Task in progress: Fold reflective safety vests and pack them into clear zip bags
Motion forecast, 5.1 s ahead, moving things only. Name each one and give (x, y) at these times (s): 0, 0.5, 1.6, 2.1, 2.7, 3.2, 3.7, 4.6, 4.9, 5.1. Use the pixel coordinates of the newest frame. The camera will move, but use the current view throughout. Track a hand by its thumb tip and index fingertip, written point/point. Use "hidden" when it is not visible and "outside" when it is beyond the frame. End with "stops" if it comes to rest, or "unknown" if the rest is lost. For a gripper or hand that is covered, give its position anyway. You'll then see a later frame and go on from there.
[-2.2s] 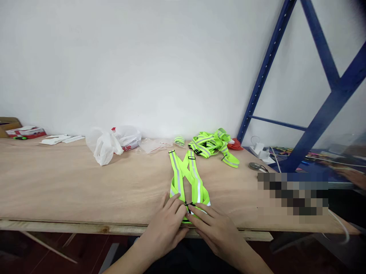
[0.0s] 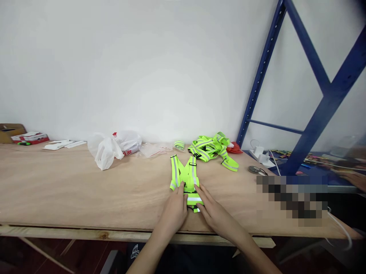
neon green reflective safety vest: (186, 186) (186, 185) (183, 185) (188, 186) (188, 199) (191, 201) (187, 193) (189, 196) (190, 197) (191, 202)
left hand: (185, 194)/(185, 182) (186, 192)/(185, 191) (188, 202)/(183, 187) (192, 207)/(190, 192) (189, 239)/(189, 215) (186, 221)/(187, 214) (181, 192)/(181, 189) (189, 209)/(189, 209) (190, 206)/(188, 209) (193, 223)/(191, 206)
right hand: (198, 202)/(194, 185) (193, 207)/(190, 186) (192, 209)/(190, 189) (194, 211)/(190, 193) (202, 231)/(194, 211) (207, 221)/(199, 213) (196, 193)/(197, 198) (189, 199)/(194, 196) (199, 215)/(197, 209) (197, 227)/(195, 210)

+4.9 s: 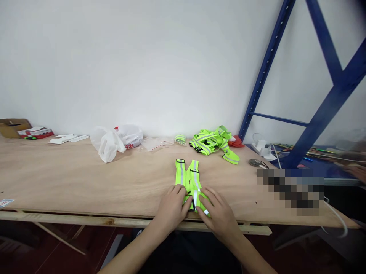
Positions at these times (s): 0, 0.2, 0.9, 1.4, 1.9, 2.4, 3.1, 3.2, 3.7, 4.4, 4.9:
neon green reflective safety vest: (190, 188) (191, 192) (191, 199) (188, 190) (191, 194) (196, 208) (196, 192) (198, 192) (197, 190) (185, 188) (183, 185)
left hand: (190, 196)/(188, 198) (193, 212)/(191, 196) (185, 219)/(187, 206) (184, 181)/(182, 180) (192, 208)/(189, 189) (204, 238)/(190, 205) (191, 189)/(190, 185) (192, 183)/(191, 183) (191, 175)/(190, 176) (181, 173)/(181, 165) (177, 166)/(175, 161)
right hand: (199, 204)/(197, 199) (197, 215)/(195, 200) (190, 220)/(195, 214) (190, 181)/(189, 179) (193, 210)/(192, 189) (199, 219)/(198, 204) (194, 190)/(200, 193) (194, 186)/(201, 189) (194, 179)/(197, 179) (179, 199)/(179, 170) (180, 193)/(178, 175)

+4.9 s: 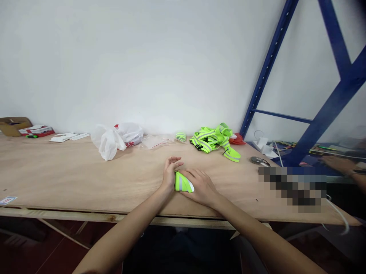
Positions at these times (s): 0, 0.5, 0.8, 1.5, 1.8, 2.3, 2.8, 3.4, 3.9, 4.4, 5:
neon green reflective safety vest: (184, 183) (200, 179) (199, 181) (193, 167) (194, 162) (194, 161) (194, 163) (194, 164) (192, 166) (192, 169) (195, 170)
clear zip bag: (153, 142) (156, 141) (155, 142) (165, 158) (172, 163) (172, 165) (172, 163) (173, 163) (176, 164) (177, 166) (181, 167)
left hand: (177, 164)/(176, 159) (156, 145)/(158, 141) (156, 149)/(157, 149) (175, 161)/(174, 163) (186, 177)/(190, 158) (183, 180)/(184, 153) (185, 175)/(185, 152) (187, 174)/(188, 152) (192, 178)/(193, 156) (194, 178)/(195, 155) (197, 179)/(196, 166)
right hand: (181, 190)/(179, 172) (199, 183)/(196, 167) (198, 187)/(195, 171) (192, 172)/(191, 159) (192, 166)/(191, 155) (193, 167)/(190, 156) (193, 170)/(190, 157) (190, 167)/(188, 155) (191, 170)/(188, 158) (191, 165)/(191, 156) (198, 150)/(198, 152)

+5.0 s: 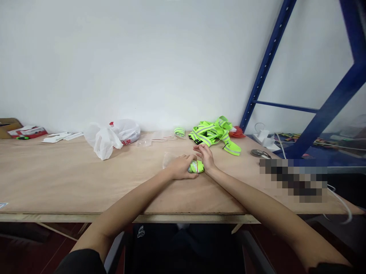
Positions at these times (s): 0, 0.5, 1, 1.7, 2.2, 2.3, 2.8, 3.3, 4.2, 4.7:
neon green reflective safety vest: (196, 167) (189, 160) (186, 159) (184, 169) (181, 168) (181, 169) (181, 168) (182, 165) (176, 155) (184, 165)
clear zip bag: (181, 164) (182, 162) (180, 162) (179, 172) (177, 170) (177, 170) (179, 169) (181, 165) (177, 153) (184, 164)
left hand: (197, 176)/(197, 162) (191, 158)/(187, 153) (184, 162)/(187, 152) (191, 164)/(193, 159) (185, 176)/(184, 164) (186, 173)/(185, 163) (193, 167)/(190, 159) (188, 148)/(186, 157) (176, 133)/(180, 136) (184, 144)/(183, 149)
right hand: (199, 146)/(198, 148) (188, 161)/(187, 155) (186, 163)/(186, 148) (190, 161)/(191, 154) (189, 162)/(189, 159) (188, 162)/(189, 159) (186, 163)/(188, 157) (188, 157)/(190, 156) (192, 148)/(193, 138) (196, 147)/(196, 151)

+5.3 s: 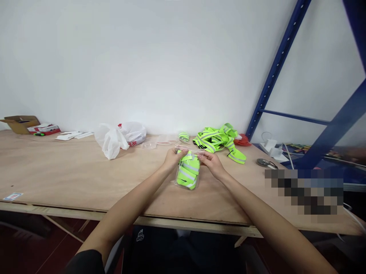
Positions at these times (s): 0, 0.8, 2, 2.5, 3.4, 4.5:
neon green reflective safety vest: (188, 171) (194, 174) (194, 176) (194, 177) (194, 184) (196, 183)
clear zip bag: (188, 170) (194, 172) (194, 174) (194, 176) (194, 182) (196, 181)
left hand: (190, 150)/(188, 153) (189, 151)/(189, 157) (186, 152)/(180, 157) (187, 154)/(182, 157) (192, 159)/(187, 161) (190, 158)/(187, 161)
right hand: (197, 156)/(194, 156) (199, 156)/(198, 156) (201, 154)/(202, 158) (200, 156)/(200, 159) (196, 160)/(198, 164) (196, 161)/(197, 164)

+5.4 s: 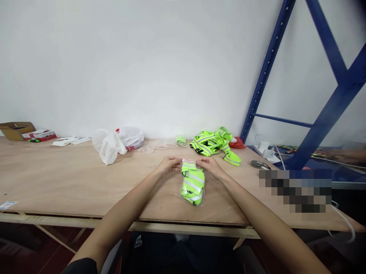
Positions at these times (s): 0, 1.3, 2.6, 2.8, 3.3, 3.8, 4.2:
neon green reflective safety vest: (193, 183) (194, 188) (194, 194) (194, 193) (194, 192) (179, 143) (170, 139)
clear zip bag: (193, 182) (194, 187) (194, 193) (195, 192) (194, 192) (181, 145) (169, 141)
clear zip bag: (164, 144) (164, 144) (164, 144) (164, 143) (163, 135) (143, 132) (152, 134)
left hand: (184, 159)/(182, 161) (188, 165)/(185, 166) (175, 157)/(176, 156) (174, 153)/(174, 150) (165, 141)/(161, 133) (140, 137)/(141, 130) (148, 140)/(150, 132)
right hand: (195, 162)/(197, 166) (193, 168)/(195, 170) (191, 171)/(194, 173) (190, 171)/(194, 173) (191, 171)/(194, 174) (198, 151)/(196, 152) (195, 160)/(194, 158)

